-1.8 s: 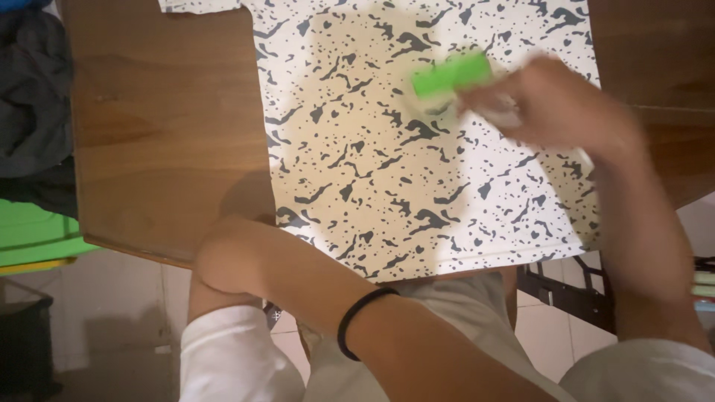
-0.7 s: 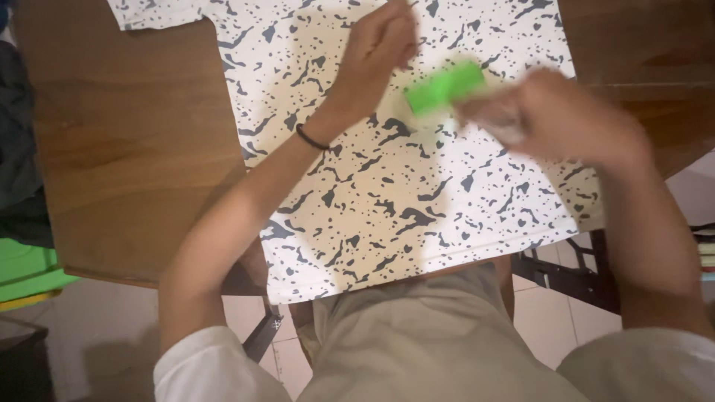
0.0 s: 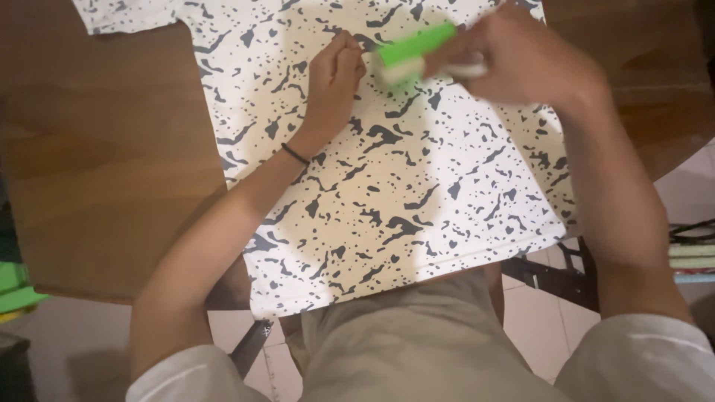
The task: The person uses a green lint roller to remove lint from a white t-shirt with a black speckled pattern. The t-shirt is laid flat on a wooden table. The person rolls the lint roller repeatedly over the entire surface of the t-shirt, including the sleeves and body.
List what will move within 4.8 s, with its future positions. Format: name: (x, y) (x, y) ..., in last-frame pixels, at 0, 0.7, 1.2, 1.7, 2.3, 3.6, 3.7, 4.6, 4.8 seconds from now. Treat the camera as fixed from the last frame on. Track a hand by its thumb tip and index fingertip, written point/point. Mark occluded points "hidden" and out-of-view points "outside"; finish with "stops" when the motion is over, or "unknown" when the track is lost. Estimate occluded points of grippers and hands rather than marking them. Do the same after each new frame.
green lint roller with white handle: (417, 54) (508, 212) outside (554, 220) (473, 2) (589, 222) (587, 208) (593, 213) (577, 116)
left hand: (354, 48)/(356, 67) (368, 56)/(361, 78) (382, 76)/(376, 87) (403, 114)/(391, 115) (404, 118)/(399, 112) (478, 198)/(484, 159) (477, 198)/(483, 161) stops
right hand: (464, 78)/(430, 74) (576, 262)/(532, 250) (479, 24)/(440, 20) (624, 272)/(586, 258) (516, 56)/(485, 45) (649, 277)/(608, 260) (639, 266)/(608, 249) (644, 268)/(612, 253) (607, 159)/(581, 146)

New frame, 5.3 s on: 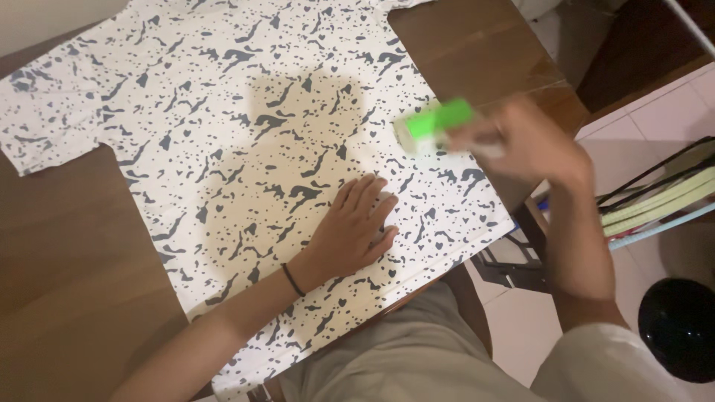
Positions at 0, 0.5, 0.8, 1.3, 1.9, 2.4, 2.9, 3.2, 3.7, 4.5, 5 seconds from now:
green lint roller with white handle: (437, 124) (440, 128) (428, 118) (371, 50) (395, 72) outside (349, 64) (283, 5) outside outside (272, 42)
left hand: (394, 231)/(391, 198) (392, 230)/(390, 197) (381, 230)/(383, 204) (294, 55)/(289, 37) (262, 13)/outside (257, 1)/outside outside outside (222, 3)/outside (232, 11)/outside (178, 14)/outside
right hand: (480, 147)/(451, 149) (480, 147)/(460, 146) (479, 110)/(449, 118) (410, 45)/(382, 50) (439, 77)/(410, 82) outside (392, 50)/(366, 64) outside/(290, 1) (309, 4)/(282, 5) (311, 1)/outside (316, 51)/(289, 59)

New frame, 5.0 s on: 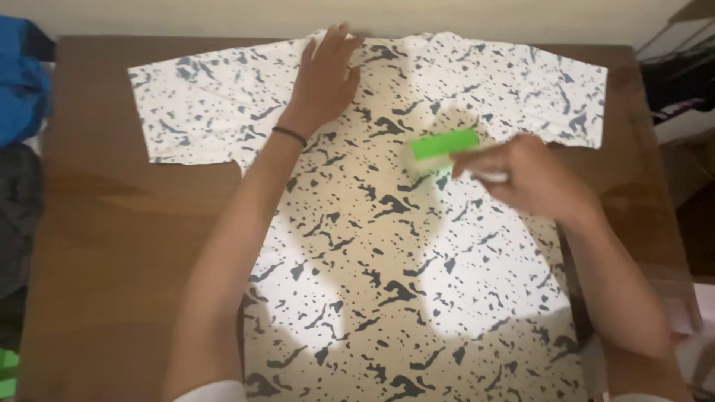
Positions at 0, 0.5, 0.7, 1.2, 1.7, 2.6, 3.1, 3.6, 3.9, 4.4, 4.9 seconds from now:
green lint roller with white handle: (445, 150) (416, 67) (441, 144) (396, 65) (427, 143) (329, 40) (353, 113) (306, 43) (341, 182) (240, 35) (277, 125)
left hand: (357, 70)/(359, 39) (341, 90)/(337, 56) (341, 90)/(340, 57) (331, 74)/(319, 43) (328, 70)/(332, 45) (219, 101)/(211, 76) stops
right hand: (483, 177)/(454, 173) (447, 105)/(418, 100) (473, 173)/(449, 168) (440, 88)/(408, 81) (467, 159)/(444, 160) (350, 65)/(335, 58) (388, 120)/(359, 119) (328, 60)/(309, 61) (363, 177)/(341, 176) (265, 67)/(248, 60) (298, 115)/(280, 122)

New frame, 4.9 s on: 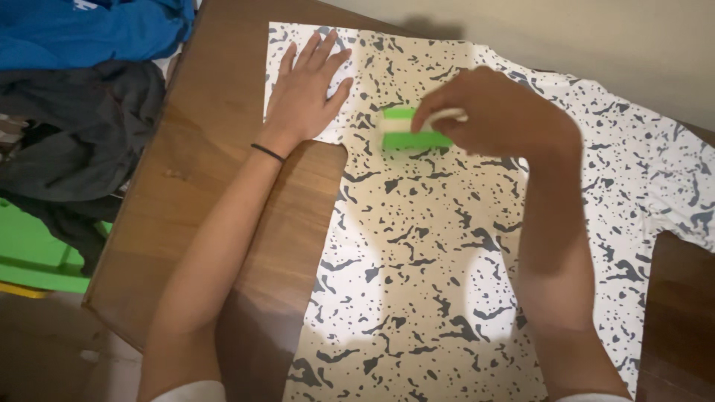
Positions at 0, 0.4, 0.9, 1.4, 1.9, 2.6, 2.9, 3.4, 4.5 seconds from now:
green lint roller with white handle: (413, 127) (414, 36) (386, 171) (413, 44) (389, 165) (391, 109) (390, 123) (403, 79) (391, 165)
right hand: (440, 124)/(417, 126) (416, 105)/(397, 78) (427, 192)/(385, 188) (420, 96)/(393, 80) (429, 189)/(388, 183) (420, 162)/(391, 145) (426, 157)/(393, 146) (425, 128)/(397, 120) (417, 193)/(390, 187)

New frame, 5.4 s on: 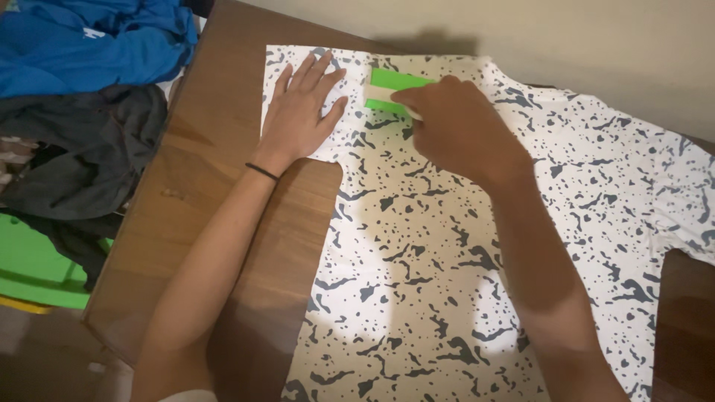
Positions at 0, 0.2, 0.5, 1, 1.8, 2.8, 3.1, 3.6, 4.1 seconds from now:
green lint roller with white handle: (399, 93) (401, 144) (411, 51) (378, 177) (357, 237) (353, 222) (392, 103) (384, 181) (401, 50)
right hand: (425, 126)/(393, 100) (438, 145)/(405, 136) (425, 107)/(399, 79) (414, 194)/(381, 186) (375, 279)/(367, 276) (390, 246)/(356, 239) (401, 154)/(375, 139) (417, 188)/(384, 185) (423, 104)/(389, 82)

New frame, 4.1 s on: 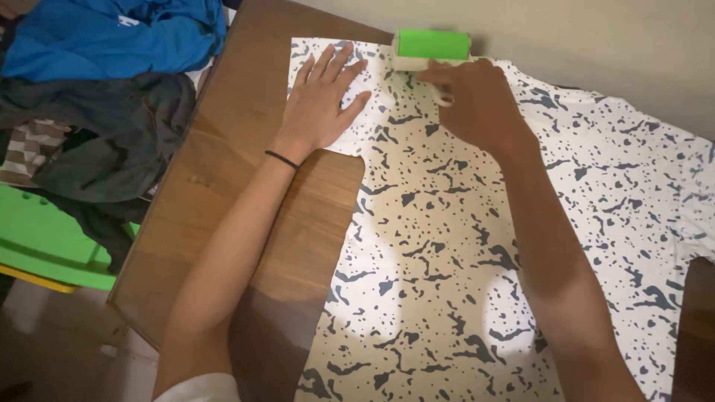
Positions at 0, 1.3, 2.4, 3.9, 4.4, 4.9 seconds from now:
green lint roller with white handle: (431, 49) (477, 168) (483, 95) (515, 123) (528, 161) (512, 83)
right hand: (450, 104)/(416, 80) (514, 156)/(479, 148) (516, 125)/(492, 104) (552, 139)/(521, 132) (566, 157)/(530, 152) (549, 124)/(514, 107)

